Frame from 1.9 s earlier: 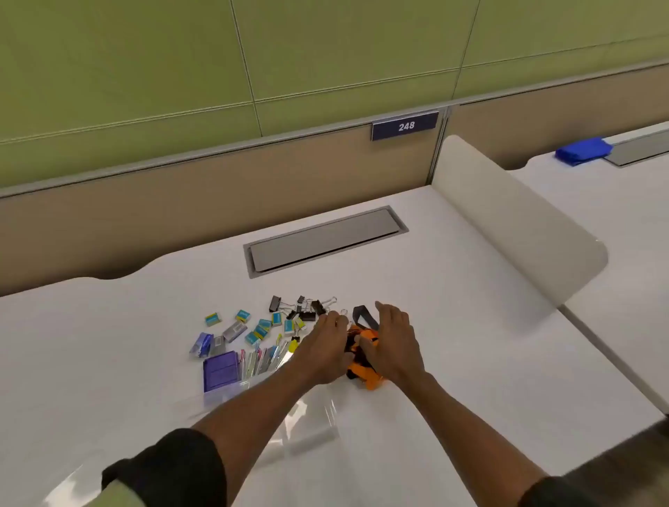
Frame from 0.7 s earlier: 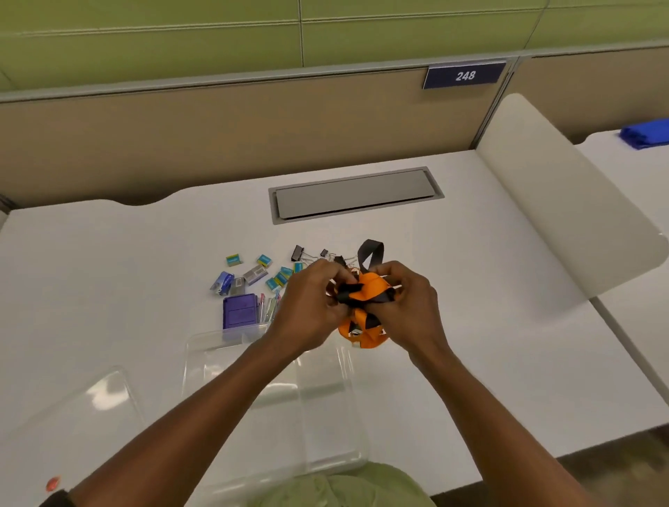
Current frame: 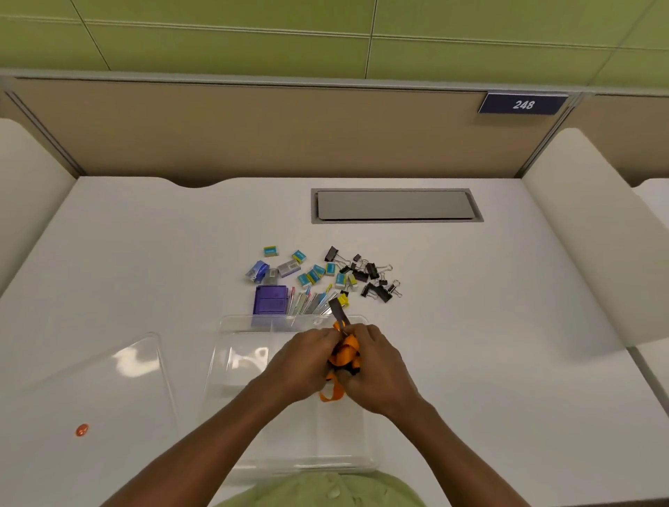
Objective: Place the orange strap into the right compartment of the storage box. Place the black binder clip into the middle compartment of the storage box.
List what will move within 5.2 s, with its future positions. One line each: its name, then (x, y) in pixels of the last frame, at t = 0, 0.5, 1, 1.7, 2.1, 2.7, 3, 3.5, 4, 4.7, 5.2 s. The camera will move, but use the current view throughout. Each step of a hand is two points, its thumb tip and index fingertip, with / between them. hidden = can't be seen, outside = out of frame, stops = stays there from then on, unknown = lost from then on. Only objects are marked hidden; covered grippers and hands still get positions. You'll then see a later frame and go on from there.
large black binder clip: (372, 271) (372, 271) (372, 271) (372, 271) (372, 271) (372, 271) (372, 271) hidden hidden (370, 257) (293, 334)
large black binder clip: (383, 294) (383, 294) (383, 294) (383, 294) (383, 294) (383, 294) (383, 294) (387, 292) (391, 290) (407, 297) (374, 330)
left hand: (338, 361)/(345, 343) (334, 375)/(341, 358) (333, 385)/(343, 356) (336, 376)/(339, 370) (344, 372)/(347, 358) (345, 359)/(342, 352) (360, 307)/(349, 309) (372, 269)/(366, 253) (371, 278)/(373, 263) (371, 268)/(369, 259) (302, 345)/(297, 335)
right hand: (340, 372)/(343, 335) (334, 366)/(337, 351) (352, 326)/(348, 298) (359, 344)/(342, 332) (355, 367)/(351, 356) (367, 334)/(360, 330) (374, 299)/(396, 279) (359, 290)/(382, 271) (389, 296)/(394, 287) (396, 296)/(399, 289) (362, 332)/(369, 323)

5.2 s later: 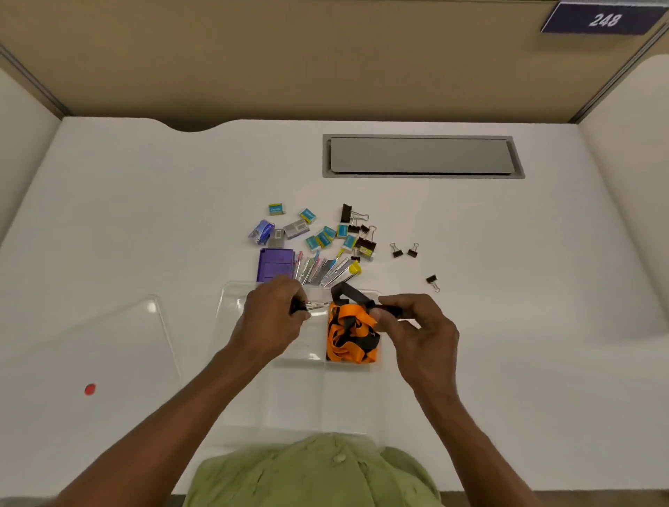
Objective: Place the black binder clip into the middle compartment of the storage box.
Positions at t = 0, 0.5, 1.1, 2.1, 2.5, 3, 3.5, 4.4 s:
large black binder clip: (299, 305) (300, 314) (302, 324) stops
large black binder clip: (389, 310) (306, 324) (305, 341) stops
large black binder clip: (346, 213) (346, 213) (346, 213) (346, 213) (346, 213) (346, 213) (346, 213) (363, 230)
small black binder clip: (432, 280) (432, 280) (429, 281) (303, 350) stops
small black binder clip: (397, 252) (397, 252) (397, 252) (394, 259) (366, 278) (327, 305) (279, 338) (279, 338)
small teal and yellow box: (366, 251) (366, 251) (366, 251) (366, 251) (366, 251) (366, 251) (361, 254) (359, 270)
left hand: (309, 318)/(303, 308) (281, 352)/(268, 344) (273, 357)/(266, 360) (274, 355)/(267, 359) stops
right hand: (376, 313)/(384, 304) (299, 331)/(295, 319) (403, 274)/(439, 268) (393, 269)/(394, 264) (394, 270)/(393, 268) (283, 313)/(285, 307) (349, 250)/(359, 216) (362, 244)/(356, 228)

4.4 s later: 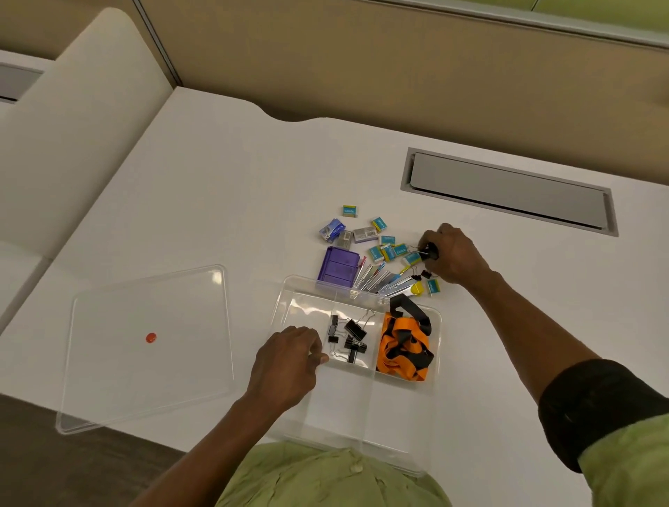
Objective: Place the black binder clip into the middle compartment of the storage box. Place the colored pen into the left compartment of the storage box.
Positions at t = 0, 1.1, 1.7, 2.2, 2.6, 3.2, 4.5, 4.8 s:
large black binder clip: (430, 251) (339, 332) stops
yellow-capped pen tubes: (405, 291) (405, 291) (405, 291) (405, 291) (405, 291) (405, 291) (405, 284) (413, 277)
right hand: (427, 265)/(424, 248) (408, 274)/(403, 269) (409, 271)/(432, 260) (430, 262)/(445, 261) (418, 283)/(432, 268) (435, 278)/(442, 272) (409, 298)/(401, 278) (423, 293)/(414, 273)

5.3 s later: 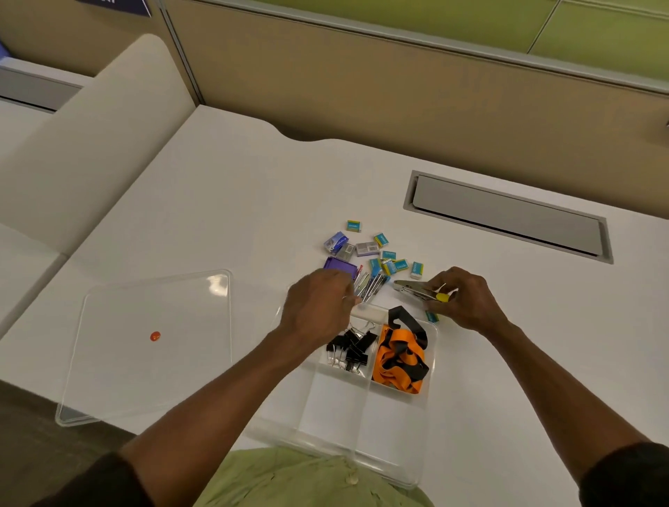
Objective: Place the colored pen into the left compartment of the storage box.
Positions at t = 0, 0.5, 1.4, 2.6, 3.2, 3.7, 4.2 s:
yellow-capped pen tubes: (423, 292) (432, 295) (392, 342) (353, 377) (354, 384) (369, 382) (377, 382)
yellow-capped pen tubes: (374, 287) (343, 301) (296, 321) hidden hidden hidden (326, 313)
left hand: (358, 292)/(351, 290) (402, 291)/(411, 279) (294, 334)/(286, 332) (308, 320)/(307, 308) (313, 325)/(312, 307) (308, 320)/(312, 307) (316, 330)/(316, 312)
right hand: (428, 306)/(428, 290) (430, 308)/(431, 291) (389, 348)/(397, 336) (356, 378)/(361, 370) (356, 388)/(363, 379) (369, 390)/(376, 380) (378, 387)/(386, 375)

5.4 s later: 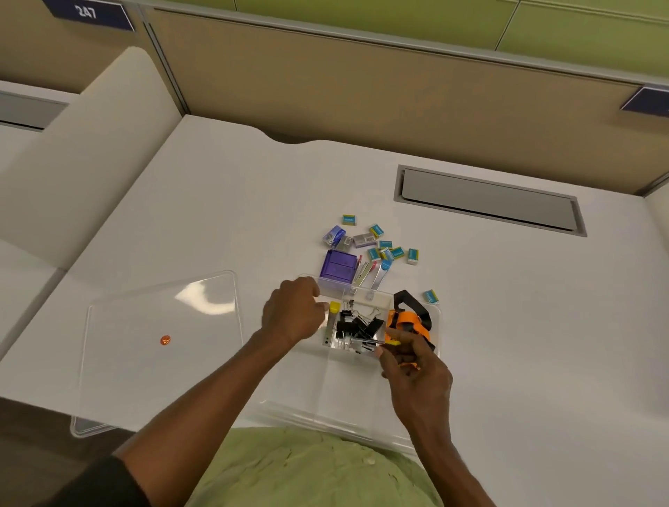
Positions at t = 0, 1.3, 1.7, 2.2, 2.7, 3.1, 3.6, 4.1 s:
yellow-capped pen tubes: (373, 343) (318, 317) stops
blue-capped pen tube: (379, 275) hidden (376, 255) (305, 313) stops
pink-capped pen tubes: (364, 271) (364, 271) (364, 271) (364, 271) (364, 271) (361, 271) (364, 248) (298, 298)
left hand: (326, 303)/(315, 293) (288, 326)/(272, 337) (289, 326)/(273, 338) (289, 328)/(267, 337) stops
right hand: (380, 350)/(389, 335) (361, 258)/(387, 251) (371, 259)/(390, 254) (306, 314)/(309, 304) (358, 254)/(365, 253) (352, 258)/(377, 257) (359, 232)/(381, 229) (296, 305)/(304, 293)

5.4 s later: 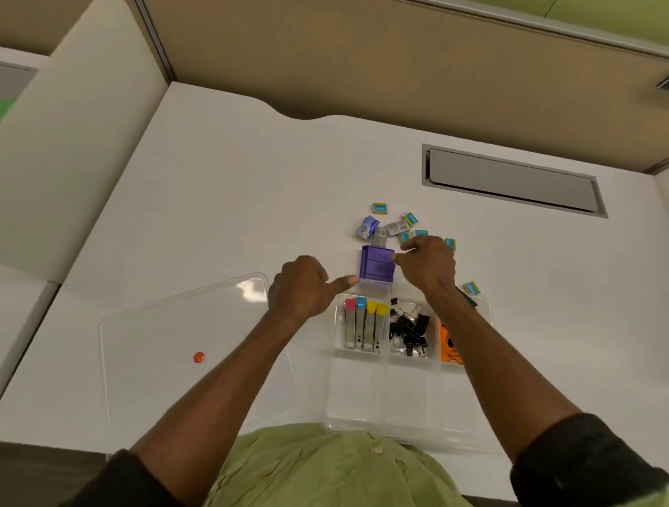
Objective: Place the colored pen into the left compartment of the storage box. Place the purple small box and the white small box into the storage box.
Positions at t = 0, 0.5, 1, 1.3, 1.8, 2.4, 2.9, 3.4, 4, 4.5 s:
small purple box: (377, 264) (375, 263) (393, 248) (377, 375) (344, 401) (367, 402) (352, 395) hidden hidden hidden
small white box: hidden hidden (398, 231) (380, 354) (379, 394) (431, 407) (375, 400) (347, 392) (342, 385) (355, 392)
left hand: (360, 272)/(326, 286) (382, 255)/(360, 245) (381, 205)/(381, 234) (379, 327)/(375, 325) (365, 376)/(350, 360) (367, 381)/(368, 364) (332, 368)/(312, 354) (331, 367)/(326, 376) (329, 371)/(322, 370) (348, 325)/(329, 318)
right hand: (393, 254)/(402, 250) (369, 261)/(392, 257) (396, 256)/(411, 238) (394, 362)/(400, 341) (374, 398)/(402, 372) (429, 409)/(464, 387) (385, 395)/(392, 367) (358, 408)/(366, 381) (351, 427)/(363, 391) (420, 310)/(415, 302)

